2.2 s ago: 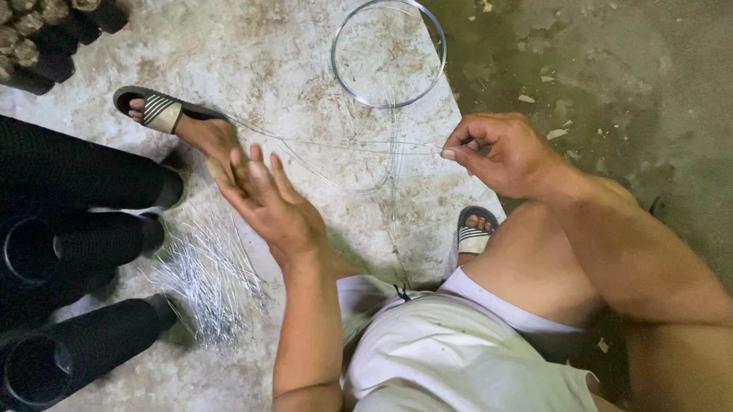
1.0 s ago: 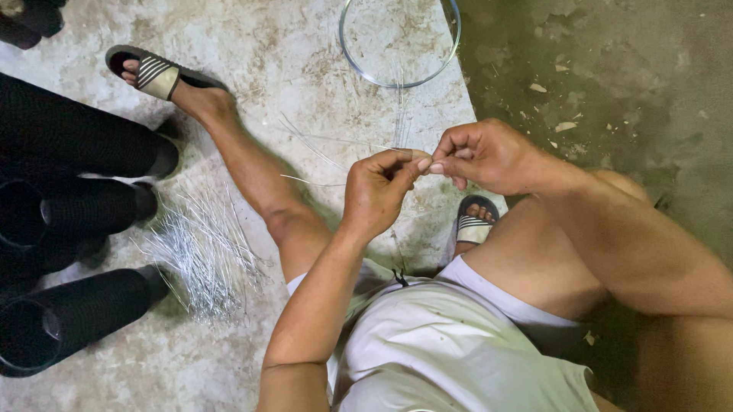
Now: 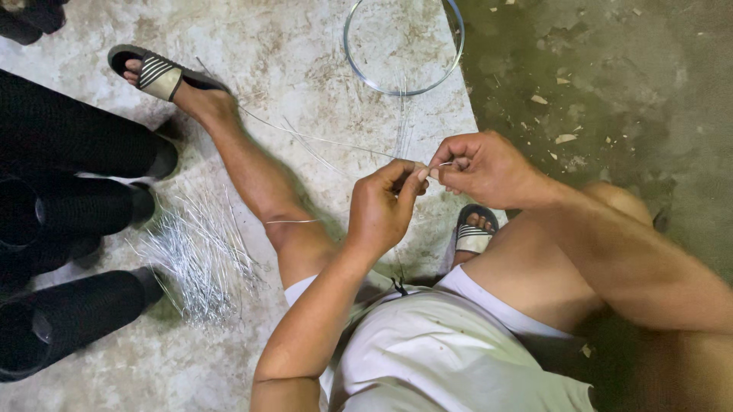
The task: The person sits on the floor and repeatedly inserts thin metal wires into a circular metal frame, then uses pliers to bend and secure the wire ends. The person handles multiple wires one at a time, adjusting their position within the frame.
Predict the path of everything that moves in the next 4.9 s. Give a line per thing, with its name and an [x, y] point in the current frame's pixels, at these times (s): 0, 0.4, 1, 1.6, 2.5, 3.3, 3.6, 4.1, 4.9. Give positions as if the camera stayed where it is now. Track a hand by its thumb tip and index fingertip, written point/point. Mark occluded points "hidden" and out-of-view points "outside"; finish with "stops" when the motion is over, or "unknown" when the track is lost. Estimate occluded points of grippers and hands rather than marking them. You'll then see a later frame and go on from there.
thin looped metal wire: [389, 158] [396, 163] [396, 178] [394, 198] [363, 193] [392, 174] [393, 168] [429, 193] [468, 176]
left hand: [422, 174]/[424, 175] [418, 180]/[412, 194] [418, 195]/[412, 214] [414, 213]/[410, 216] [414, 215]/[409, 216] [421, 205]/[426, 221] [416, 196]/[397, 170] [431, 200]/[437, 193] [414, 229]/[420, 218]
right hand: [439, 176]/[432, 175] [436, 187]/[433, 185] [437, 206]/[432, 191] [431, 212]/[429, 212] [438, 211]/[432, 213] [437, 210]/[435, 202] [432, 189]/[432, 187] [444, 173]/[463, 187] [515, 90]/[525, 118]

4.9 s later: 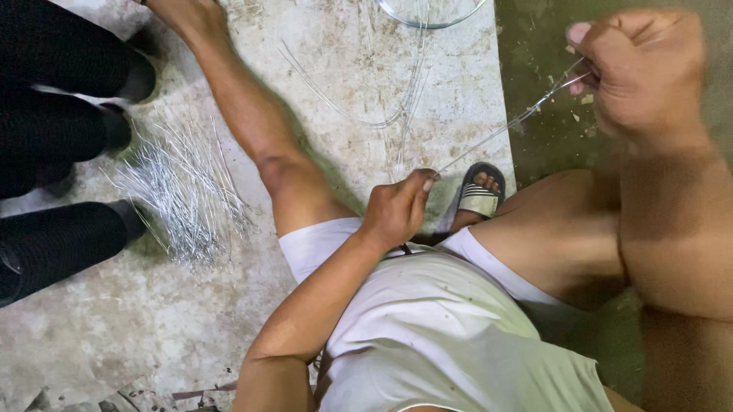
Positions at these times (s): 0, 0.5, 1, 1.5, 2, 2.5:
thin looped metal wire: [498, 133] [478, 121] [350, 106] [347, 99] [353, 105] [374, 88]
thin straight metal wire: hidden hidden [403, 137] [394, 132] [387, 77] [404, 87]
left hand: [426, 188]/[434, 176] [409, 185]/[416, 184] [361, 164]/[372, 161] [360, 168]/[372, 165] [363, 168]/[373, 162] [364, 165]/[372, 154]
right hand: [580, 28]/[586, 67] [543, 16]/[549, 42] unknown

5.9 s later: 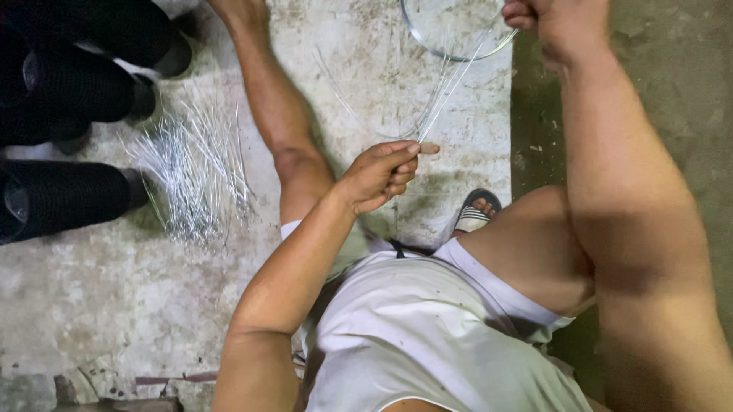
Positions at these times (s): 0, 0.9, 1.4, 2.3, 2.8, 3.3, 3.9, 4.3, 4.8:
thin looped metal wire: [452, 86] [463, 110] [476, 97] [462, 110] [458, 116] [444, 124] [452, 128] [444, 130] [450, 131]
thin straight metal wire: [444, 92] [458, 109] hidden hidden hidden hidden hidden hidden hidden
left hand: [414, 150]/[434, 153] [413, 168]/[429, 178] [484, 104]/[482, 105] [466, 110]/[464, 102] [466, 119]/[467, 102] [453, 121]/[457, 105] [453, 129]/[460, 119] [448, 130]/[453, 122] [447, 134]/[448, 128]

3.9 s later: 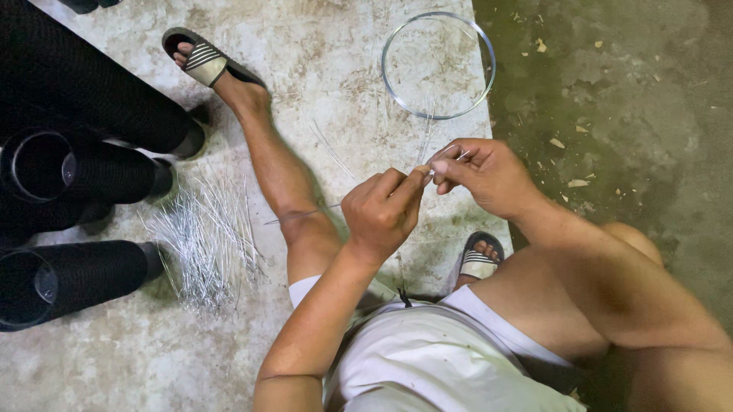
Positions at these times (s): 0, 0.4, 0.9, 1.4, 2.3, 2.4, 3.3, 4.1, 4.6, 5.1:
thin looped metal wire: [421, 176] [415, 179] [421, 178] [418, 181] [415, 178] [416, 176] [418, 183] [414, 174] [418, 173] [429, 199]
left hand: [420, 178]/[424, 169] [417, 179]/[419, 172] [416, 182]/[417, 177] [409, 183]/[411, 178] [407, 183]/[412, 180] [408, 182]/[413, 177] [419, 185]/[420, 179] [409, 178]/[411, 169] [414, 180]/[414, 170] [422, 204]/[423, 198]
right hand: [443, 164]/[436, 166] [438, 166]/[434, 167] [432, 172]/[428, 175] [452, 165]/[442, 162] [443, 179]/[441, 174] [436, 178]/[439, 167] [435, 189]/[437, 184] [431, 188]/[426, 191] [431, 193]/[432, 191] [440, 192]/[436, 187]

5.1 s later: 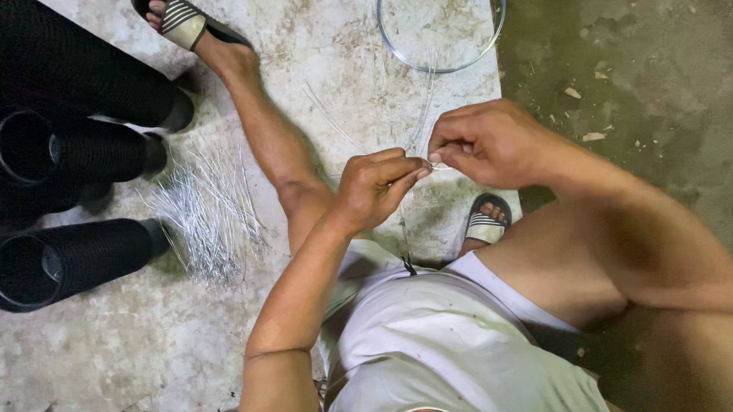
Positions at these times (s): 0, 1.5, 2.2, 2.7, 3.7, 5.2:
thin looped metal wire: [431, 167] [424, 157] [428, 185] [415, 168] [424, 173] [422, 174]
left hand: [423, 173]/[424, 166] [418, 162]/[413, 162] [418, 185]/[421, 175] [407, 179]/[407, 168] [414, 180]/[415, 176] [415, 180]/[415, 174]
right hand: [443, 159]/[438, 153] [438, 164]/[441, 158] [434, 177]/[429, 185] [431, 175]/[429, 161] [444, 190]/[437, 171] [444, 177]/[439, 155]

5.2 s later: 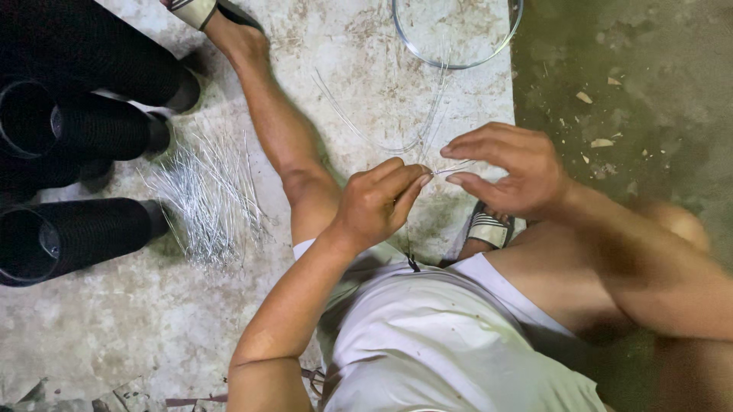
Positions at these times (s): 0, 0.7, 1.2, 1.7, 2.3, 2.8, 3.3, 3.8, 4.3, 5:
thin looped metal wire: [433, 174] [432, 183] [427, 198] [433, 195] [429, 194] [457, 99] [479, 84] [458, 123] [464, 99] [458, 127]
left hand: [425, 179]/[425, 173] [423, 190]/[422, 184] [417, 204]/[414, 204] [420, 213]/[423, 211] [412, 215]/[417, 214] [458, 163]/[450, 122] [458, 150]/[458, 140] [448, 151]/[450, 149] [436, 160]/[439, 155] [433, 169]/[440, 164]
right hand: [454, 178]/[451, 155] [439, 190]/[441, 179] [439, 207]/[437, 197] [446, 217]/[447, 210] [454, 223]/[442, 210] [470, 125]/[458, 126] [472, 127]/[463, 122] [470, 126]/[472, 128] outside [636, 256]/[655, 276]

